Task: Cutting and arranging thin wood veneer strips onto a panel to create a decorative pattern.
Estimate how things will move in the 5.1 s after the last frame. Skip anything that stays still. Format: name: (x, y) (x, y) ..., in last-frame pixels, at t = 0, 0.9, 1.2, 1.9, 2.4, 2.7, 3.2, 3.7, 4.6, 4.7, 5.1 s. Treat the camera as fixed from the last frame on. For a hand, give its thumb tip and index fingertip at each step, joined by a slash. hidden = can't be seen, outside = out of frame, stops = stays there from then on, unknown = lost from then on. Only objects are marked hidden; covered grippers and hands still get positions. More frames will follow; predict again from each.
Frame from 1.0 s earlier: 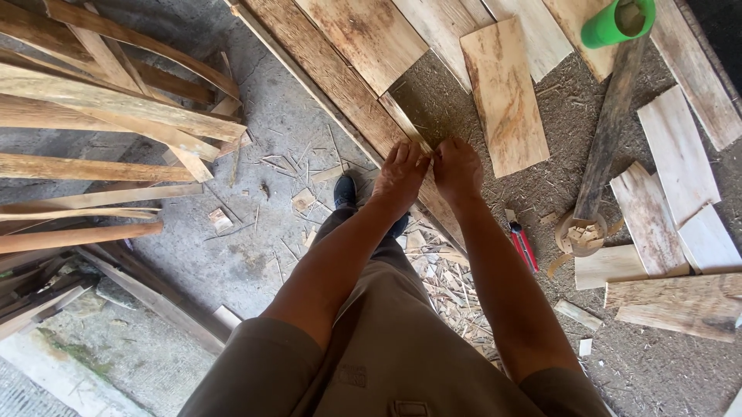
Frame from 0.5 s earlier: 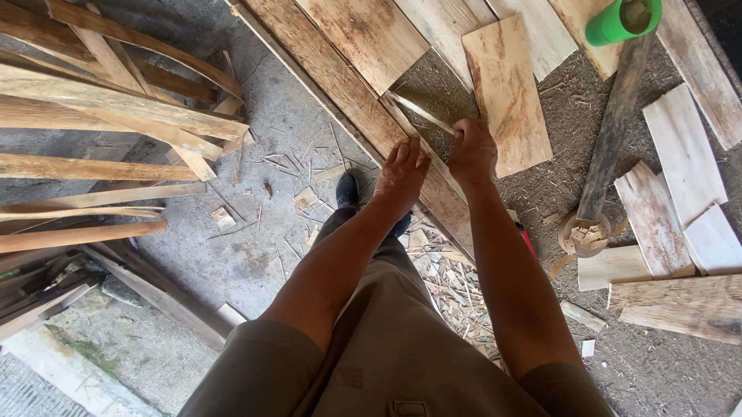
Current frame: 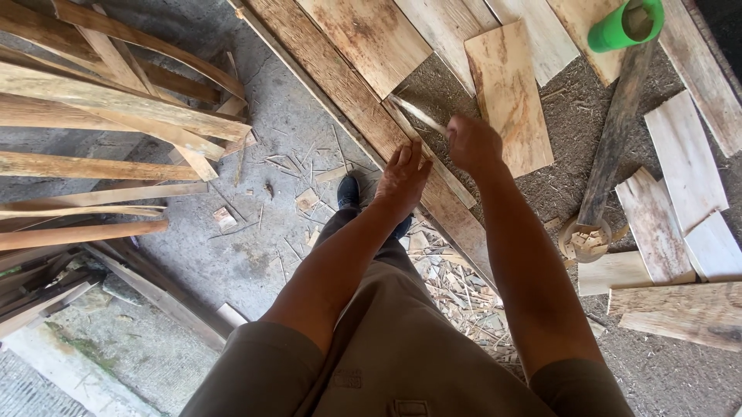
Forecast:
long thin wood sliver: (436, 125) (459, 136) (469, 114) (467, 109) (450, 90) (471, 82) (650, 329) (646, 343) (639, 368) stops
brown-stained rectangular veneer piece: (509, 98) (509, 98) (509, 98) (509, 98) (509, 98) (509, 98) (509, 98) (509, 98) (503, 106) (503, 106) (509, 115)
right hand: (449, 130)/(453, 137) (401, 110)/(404, 101) (400, 101)/(403, 101) (404, 98)/(399, 105) (403, 94)/(394, 92) (407, 58)/(415, 60) (578, 258)/(576, 241) (608, 323)/(641, 334) (483, 173)/(541, 131) (484, 173)/(542, 130) (489, 176)/(557, 127)

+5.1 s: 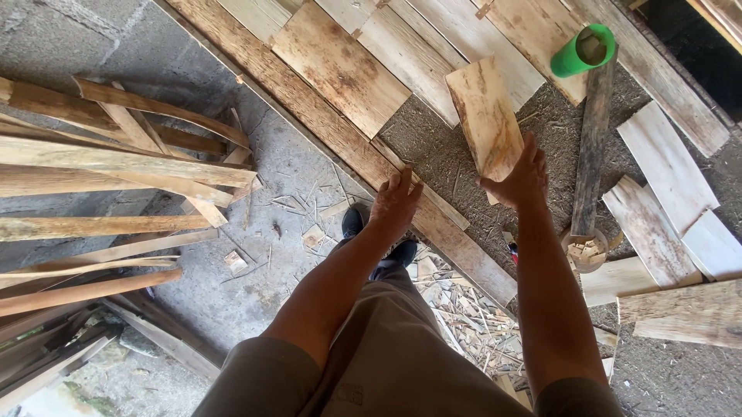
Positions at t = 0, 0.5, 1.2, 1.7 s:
brown-stained rectangular veneer piece: (488, 127) (434, 148) (434, 151) (444, 159)
right hand: (479, 186)/(536, 132) (448, 209)/(475, 154) (451, 210)/(471, 157) (493, 196)/(508, 189)

